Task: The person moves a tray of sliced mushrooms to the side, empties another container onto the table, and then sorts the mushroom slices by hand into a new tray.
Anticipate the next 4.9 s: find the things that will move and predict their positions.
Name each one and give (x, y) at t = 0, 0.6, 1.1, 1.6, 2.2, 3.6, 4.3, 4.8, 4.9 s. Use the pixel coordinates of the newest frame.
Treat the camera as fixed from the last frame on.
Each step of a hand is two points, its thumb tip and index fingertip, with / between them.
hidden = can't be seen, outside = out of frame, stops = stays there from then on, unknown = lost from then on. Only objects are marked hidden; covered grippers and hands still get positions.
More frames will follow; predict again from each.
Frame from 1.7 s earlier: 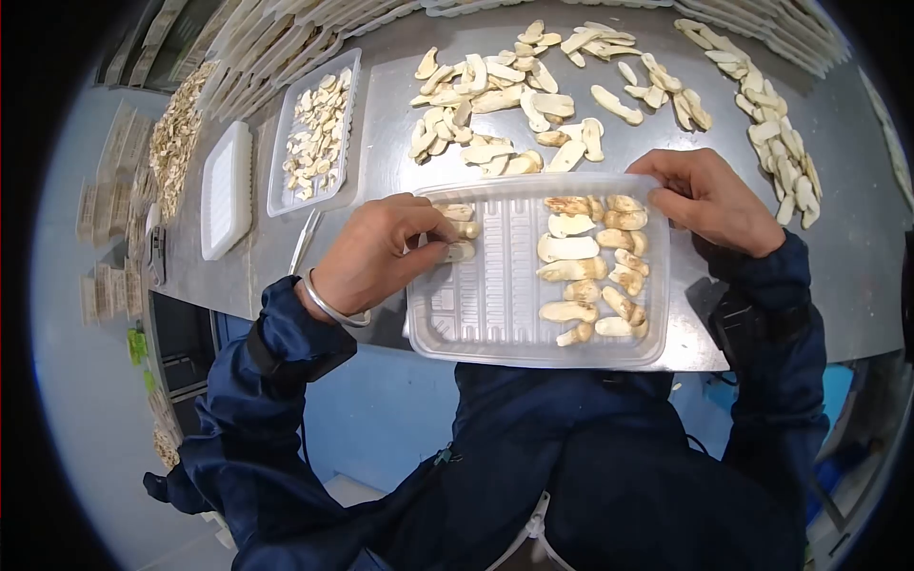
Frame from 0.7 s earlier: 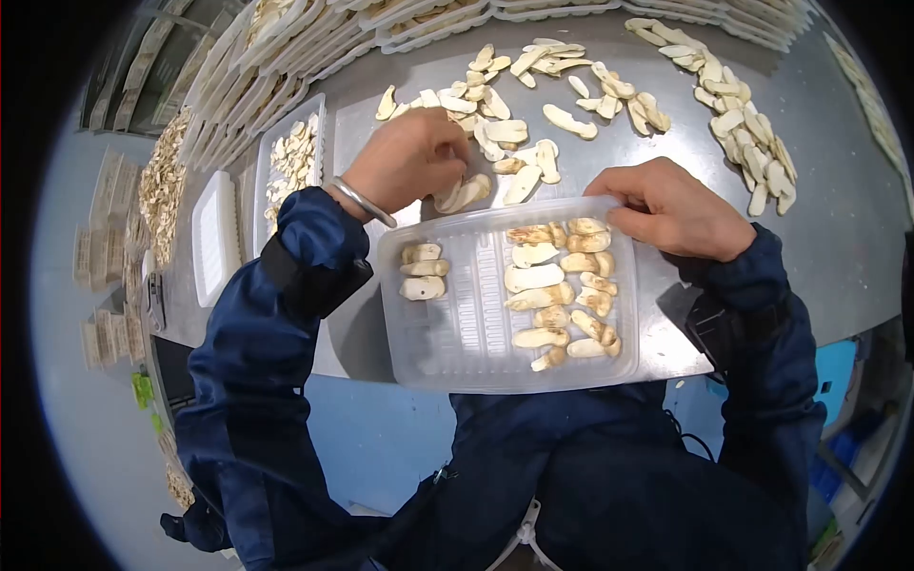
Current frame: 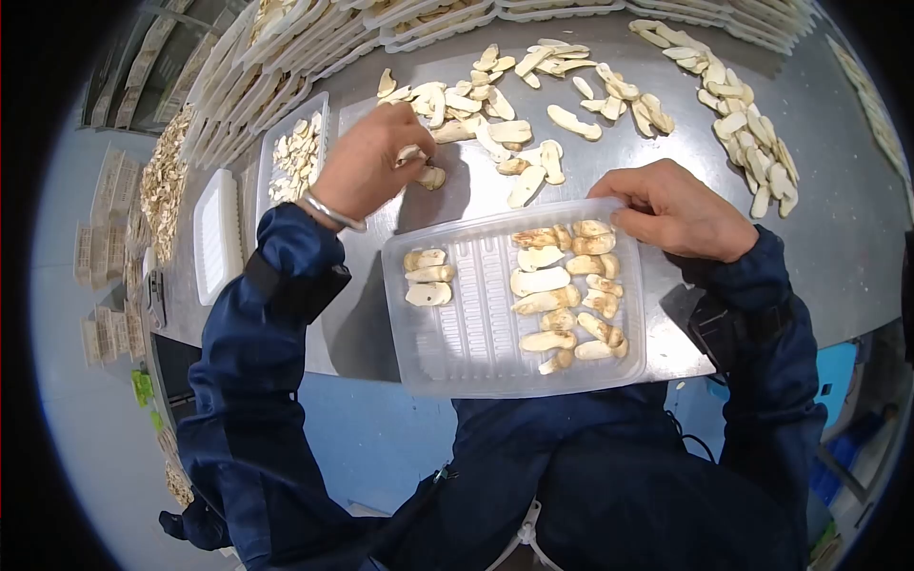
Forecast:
tan-capped mushroom slice: (424, 176) (420, 175) (413, 165) (443, 318) (434, 315) stops
wide mushroom slice: hidden hidden hidden (411, 171) (406, 168) (439, 342) stops
browned mushroom slice: (527, 186) (527, 186) (527, 186) (527, 186) (527, 186) (527, 186) (517, 177) (447, 356) (448, 369)
left hand: (410, 162)/(426, 150) (413, 179)/(408, 163) (409, 173)/(414, 159) (423, 325)/(438, 304) (405, 179)/(391, 161) (404, 313)/(407, 301) (504, 184)/(498, 174) (421, 367)/(427, 361) (425, 382)/(423, 378)

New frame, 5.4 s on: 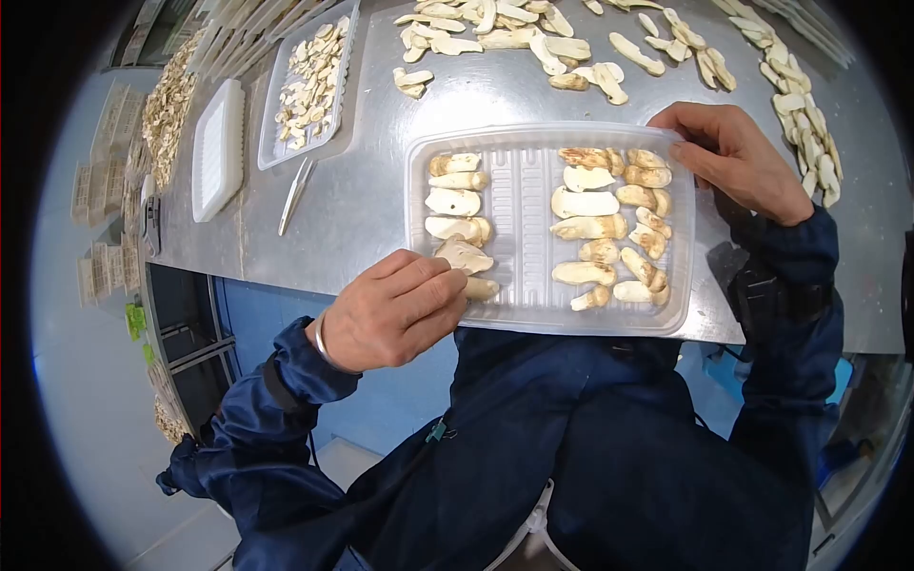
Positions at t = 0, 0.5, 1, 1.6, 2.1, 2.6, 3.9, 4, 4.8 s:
clear plastic tray: (548, 230) (549, 229) (550, 227) (557, 220) (568, 214) (564, 215) (554, 223) stops
left hand: (441, 313)/(457, 301) (388, 181)/(397, 161) (492, 338)/(517, 311) (487, 316)/(489, 282) (540, 20)/outside (520, 7)/outside (507, 141)/(502, 129) (496, 110)/(491, 95) (493, 23)/(481, 19)

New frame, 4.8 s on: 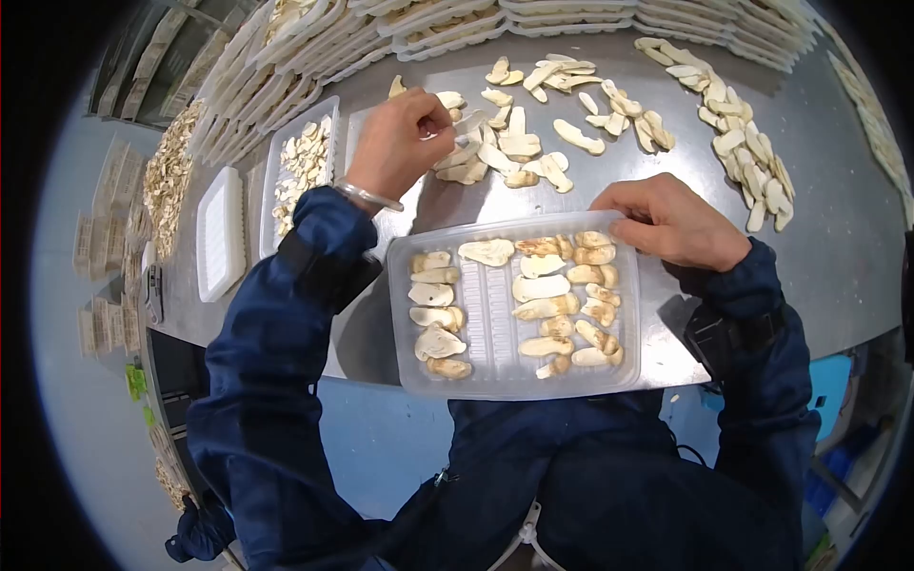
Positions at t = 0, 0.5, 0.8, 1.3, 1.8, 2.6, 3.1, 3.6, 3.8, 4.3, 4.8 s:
clear plastic tray: (514, 305) (516, 307) (516, 308) (515, 304) (514, 303) (517, 308) (526, 303) (540, 299) (540, 298) (520, 306) (515, 309)
slender mushroom slice: (446, 131) (497, 267) (494, 275) stops
small tan mushroom slice: hidden hidden hidden hidden (447, 122) (493, 293) (487, 286) stops
long cream mushroom slice: hidden hidden hidden hidden hidden hidden hidden (633, 101) (629, 97) (488, 297) (490, 310)
left hand: (450, 133)/(440, 130) (463, 292)/(464, 281) (467, 293)/(464, 286) (437, 120)/(432, 109) (438, 128)/(426, 118) (473, 297)/(480, 286) (484, 199)/(489, 184) (599, 97)/(620, 91) (600, 89)/(614, 84) (454, 294)/(464, 286) (466, 303)/(473, 292)

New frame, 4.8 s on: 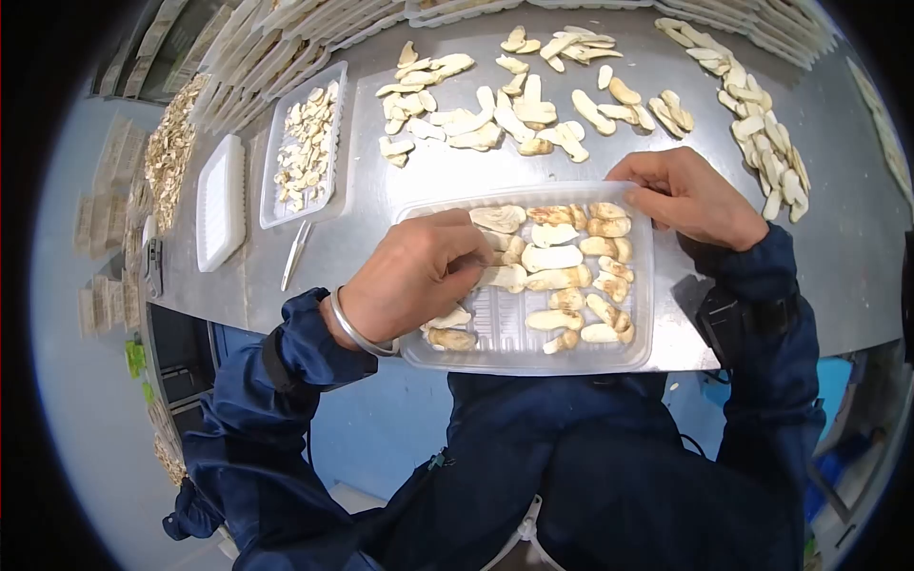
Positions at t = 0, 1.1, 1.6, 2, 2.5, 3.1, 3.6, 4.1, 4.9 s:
white mushroom slice: (451, 64) (457, 57) (509, 315) (512, 299) stops
brown-streaked mushroom slice: hidden hidden hidden hidden (516, 124) (487, 263) (510, 321) stops
left hand: (474, 271)/(481, 260) (448, 57)/(441, 54) (493, 305)/(489, 298) (493, 289)/(485, 279) (499, 125)/(516, 111) (482, 268)/(478, 265) (489, 324)/(490, 312) (438, 214)/(440, 203) (452, 346)/(432, 318)

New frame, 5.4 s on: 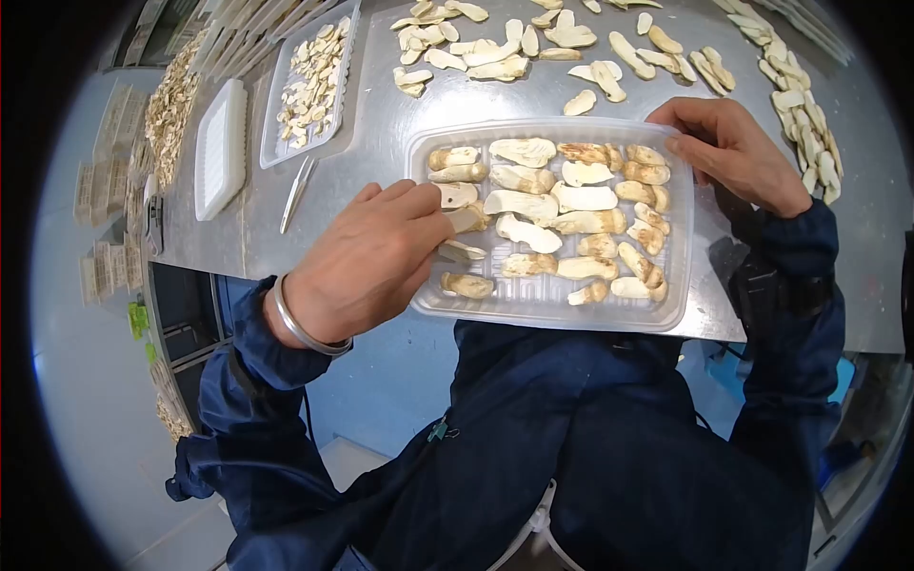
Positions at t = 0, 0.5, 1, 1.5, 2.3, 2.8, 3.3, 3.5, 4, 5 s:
clear plastic tray: (548, 224) (548, 224) (548, 224) (549, 223) (549, 224) (552, 223) (556, 219) (559, 215) (561, 214) (567, 210)
tapered white mushroom slice: (497, 69) (497, 69) (497, 69) (497, 69) (489, 77) (555, 281) stops
left hand: (418, 255)/(445, 239) (418, 245)/(446, 231) (422, 262)/(447, 237) (420, 104)/(425, 84) (465, 86)/(459, 75) (515, 297)/(521, 290) (485, 101)/(482, 85) (557, 136)/(557, 102) (551, 300)/(568, 269) (407, 86)/(406, 73)
right hand: (671, 142)/(651, 137) (667, 142)/(650, 137) (671, 144)/(652, 138) (676, 147)/(655, 142) (672, 144)/(652, 140) (672, 143)/(653, 139) (677, 147)/(663, 138) (678, 147)/(660, 138) (677, 145)/(660, 136) (693, 134)/(672, 128)

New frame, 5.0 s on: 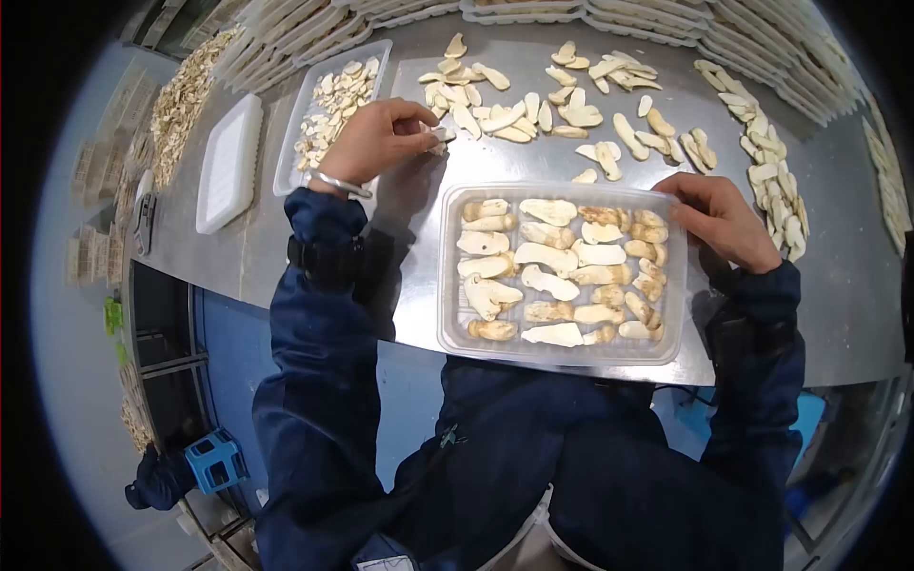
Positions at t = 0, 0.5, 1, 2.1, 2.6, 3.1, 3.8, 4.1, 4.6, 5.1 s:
short oval mushroom slice: (441, 134) (434, 132) (476, 199) stops
small narrow mushroom slice: (438, 148) (438, 148) hidden (440, 146) (484, 210) stops
curved white mushroom slice: (503, 117) (503, 117) (503, 117) (503, 117) (503, 117) (503, 117) (498, 122) (527, 186) (536, 194) (536, 194)
left hand: (429, 143)/(429, 129) (425, 142)/(420, 137) (464, 192)/(457, 184) (425, 159)/(424, 151) (461, 214)/(479, 203) (439, 148)/(449, 135) (491, 134)/(483, 117) (495, 196)/(494, 176) (504, 112)/(507, 99) (523, 103)/(536, 98)

